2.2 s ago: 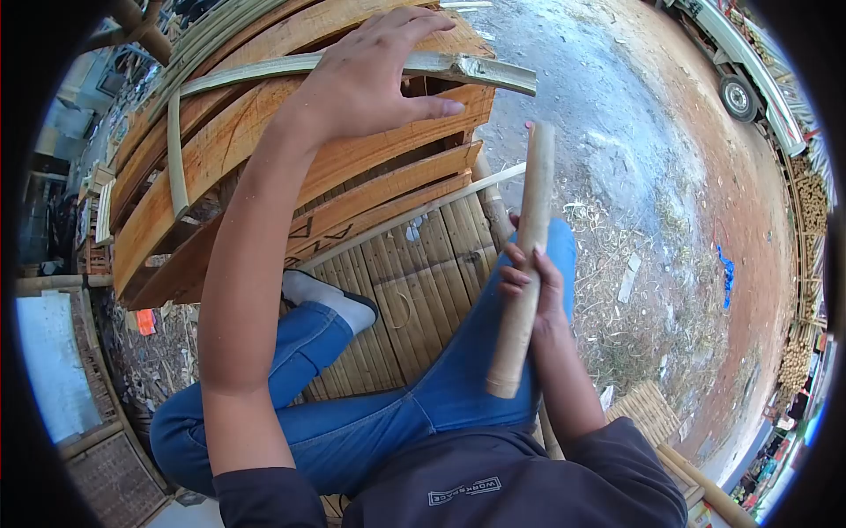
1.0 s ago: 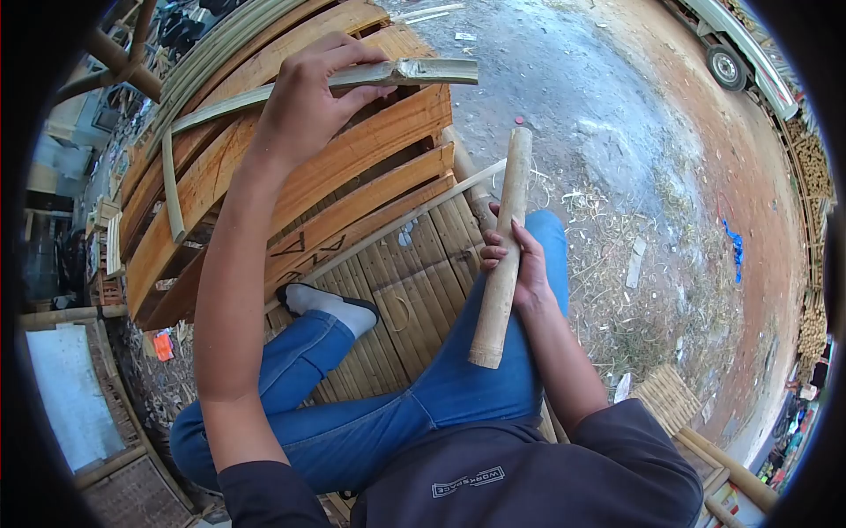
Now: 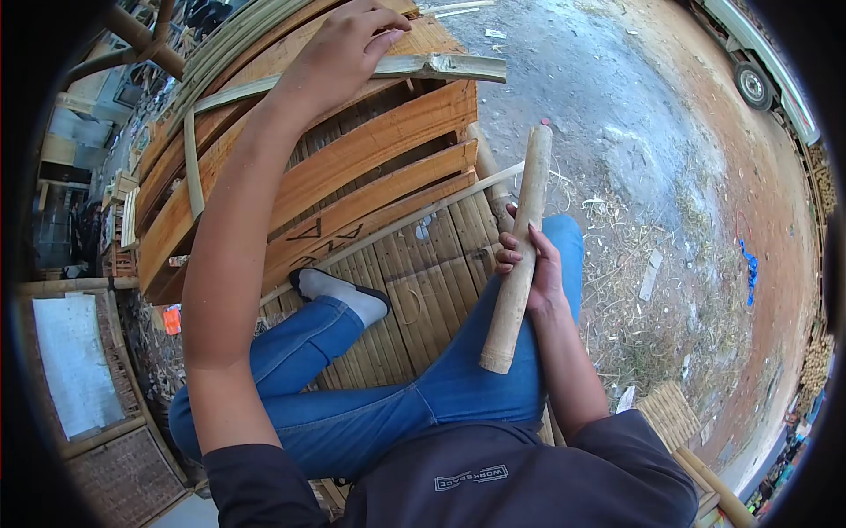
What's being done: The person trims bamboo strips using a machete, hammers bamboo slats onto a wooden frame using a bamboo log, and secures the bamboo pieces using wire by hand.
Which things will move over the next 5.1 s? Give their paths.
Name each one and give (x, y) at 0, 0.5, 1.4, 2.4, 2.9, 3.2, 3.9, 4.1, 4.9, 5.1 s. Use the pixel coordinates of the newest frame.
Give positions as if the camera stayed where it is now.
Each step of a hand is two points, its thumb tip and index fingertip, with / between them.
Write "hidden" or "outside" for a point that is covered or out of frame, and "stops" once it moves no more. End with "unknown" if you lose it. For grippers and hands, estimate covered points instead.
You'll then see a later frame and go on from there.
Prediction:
short bamboo log with a notch: (521, 249) (520, 250) (510, 127) (516, 135) (489, 170) (471, 215) (432, 284) (422, 292) stops
bamboo slat frame with long end strips: (251, 90) (258, 79) (208, 50) (177, 71) (178, 76) (196, 74) (193, 96) (185, 104) (202, 92) (203, 95)
left hand: (399, 31)/(401, 25) (403, 63)/(409, 33) outside outside outside (339, 19)/outside (353, 49)/(350, 15) (357, 47)/(346, 17) (358, 43)/(343, 17) (366, 50)/(348, 23)
right hand: (534, 224)/(513, 209) (530, 223)/(511, 209) (556, 158)/(494, 139) (560, 237)/(467, 211) (528, 215)/(446, 164) (433, 226)/(447, 216) (410, 301)/(422, 300) (411, 259)/(416, 244) (404, 47)/(399, 30) (390, 55)/(404, 48)

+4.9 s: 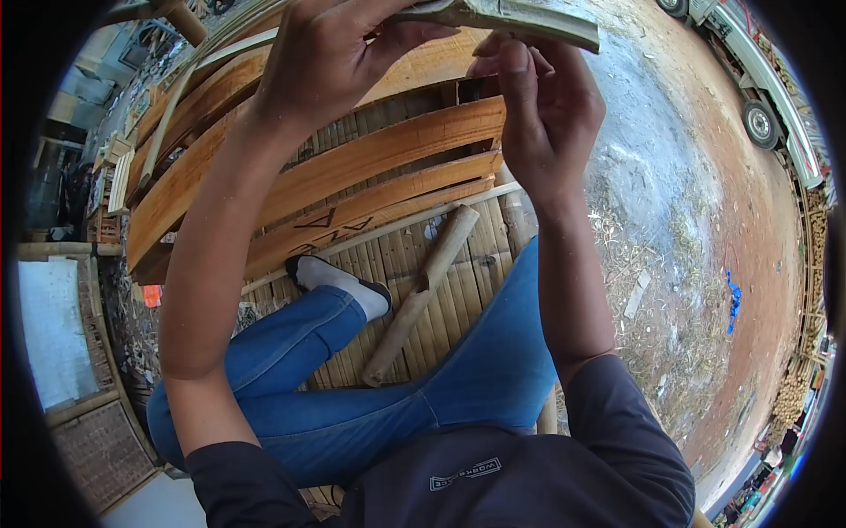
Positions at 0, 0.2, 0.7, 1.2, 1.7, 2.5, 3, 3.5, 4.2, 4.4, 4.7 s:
bamboo slat frame with long end strips: (242, 45) (244, 48) (258, 50) (250, 57) (254, 53) (173, 131) (271, 64) (220, 65) (240, 61) (235, 73) (236, 75)
left hand: (452, 31)/outside (460, 40)/(441, 5) (465, 51)/(446, 9) (459, 64)/(445, 27) (469, 56)/(453, 19) (447, 96)/(456, 50) (121, 304)/(114, 278) (277, 391)/(260, 389) (311, 417)/(297, 421) (320, 429)/(309, 430) (326, 441)/(316, 441)
right hand: (503, 51)/(495, 29) (481, 53)/(494, 49) (495, 60)/(499, 43) (512, 68)/(500, 60) (510, 55)/(489, 63) (575, 69)/(528, 40) (558, 90)/(531, 47) (541, 78)/(527, 28) (544, 79)/(536, 22) (544, 78)/(534, 35) (554, 70)/(530, 26)

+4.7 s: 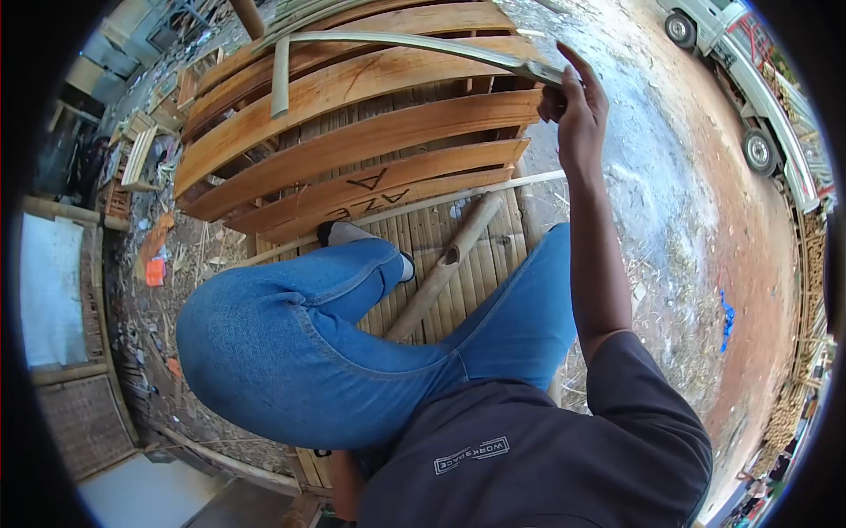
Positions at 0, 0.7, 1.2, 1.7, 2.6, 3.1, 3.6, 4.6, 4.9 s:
bamboo slat frame with long end strips: (357, 36) (388, 33) (404, 39) (418, 36) (392, 34) (385, 31) (381, 31) (331, 54) (322, 67)
machete with black handle: hidden (102, 479) (368, 82) (529, 84) (533, 83) (546, 86) (631, 139) (669, 156) (660, 146)
left hand: (335, 407)/(323, 409) (158, 495)/(185, 481) (408, 182)/(402, 197) (548, 152)/(528, 153) (557, 177)/(524, 142) (472, 83)/(471, 55) (474, 69)/(477, 48) (477, 57)/(478, 41) (474, 61)/(476, 48)
right hand: (569, 70)/(556, 44) (567, 78)/(556, 60) (568, 94)/(546, 118) (567, 105)/(549, 118) (531, 106)/(545, 111) (537, 102)/(545, 107) (607, 171)/(622, 151) (691, 168)/(655, 159) (684, 165)/(646, 164)

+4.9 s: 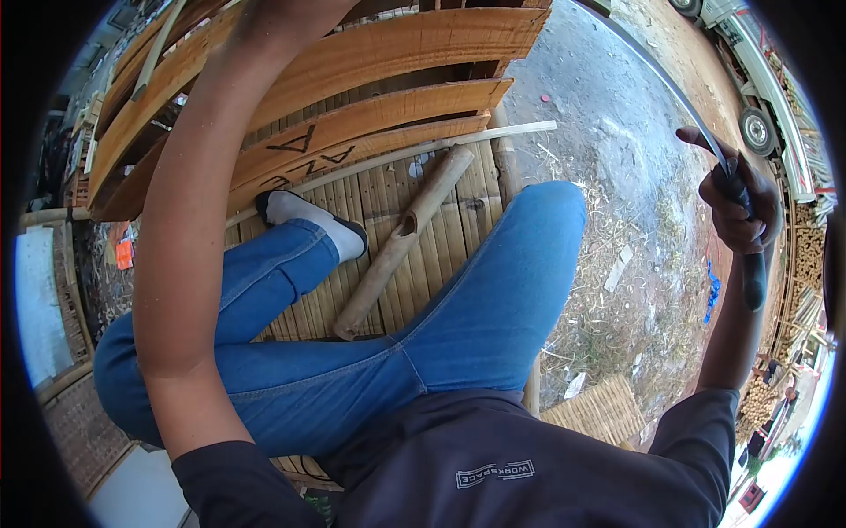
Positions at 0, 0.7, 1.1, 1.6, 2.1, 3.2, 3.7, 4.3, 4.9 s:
bamboo slat frame with long end strips: (172, 16) (169, 40) (168, 31) (167, 42) (170, 40) (169, 57) (289, 0) outside outside
machete with black handle: (693, 112) (651, 108) (643, 114) (631, 119) (621, 128) (610, 142) (602, 139) (594, 135) (603, 181)
left hand: outside (446, 9)/outside (453, 6)/outside (401, 4)/outside (414, 6)/outside (455, 15)/outside unknown
right hand: (737, 151)/(680, 134) (710, 150)/(669, 158) (695, 175)/(674, 195) (682, 194)/(663, 212) (662, 208)/(636, 216) (632, 221)/(607, 210) unknown

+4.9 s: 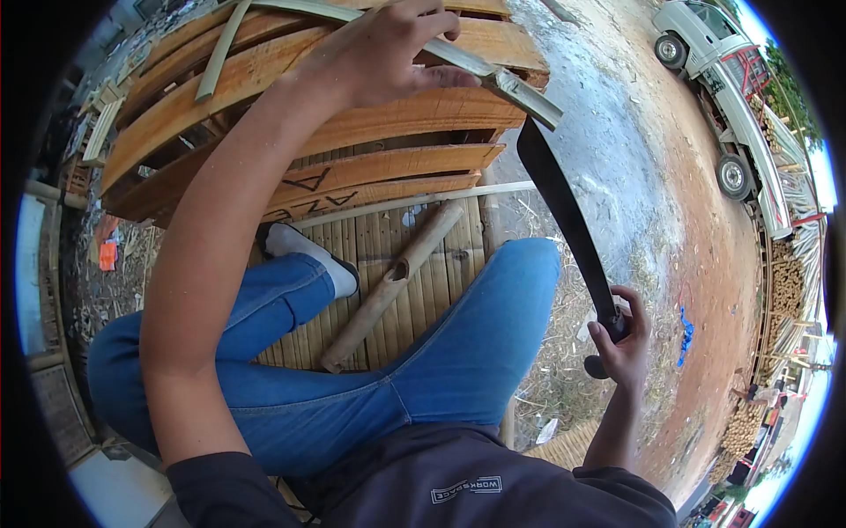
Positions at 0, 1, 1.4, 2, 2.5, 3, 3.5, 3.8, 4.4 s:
bamboo slat frame with long end strips: (291, 7) outside outside outside outside hidden hidden hidden (267, 69)
machete with black handle: (576, 238) (612, 255) (632, 260) (640, 270) (650, 246) (660, 241) (676, 278) (655, 294) (642, 214)
left hand: (468, 79)/(450, 35) outside outside unknown
right hand: (590, 323)/(610, 291) (608, 319)/(625, 298) (619, 318)/(635, 302) (625, 324)/(637, 311) (635, 289)/(643, 284) (645, 280)/(648, 275) (657, 314)/(655, 304) (637, 320)/(637, 313) (629, 249)/(636, 248)

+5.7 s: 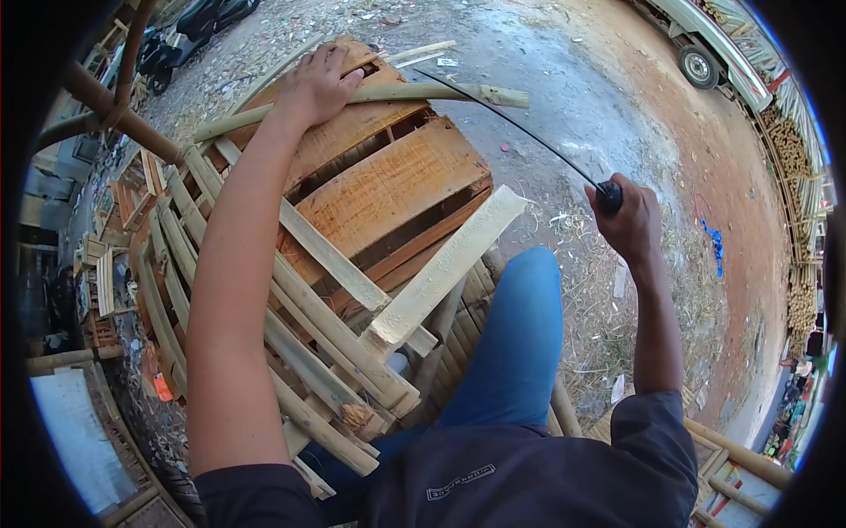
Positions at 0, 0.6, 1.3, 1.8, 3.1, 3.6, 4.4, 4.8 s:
machete with black handle: (529, 133) (532, 130) (528, 125) (527, 108) (536, 115) (538, 116) (541, 109) (542, 109)
right hand: (589, 189)/(613, 199) (569, 200)/(600, 202) (586, 178)/(592, 179) (608, 141)/(613, 141) (605, 149)/(609, 143) (606, 151)/(608, 144) (612, 141)/(616, 134) (610, 135)/(616, 130)

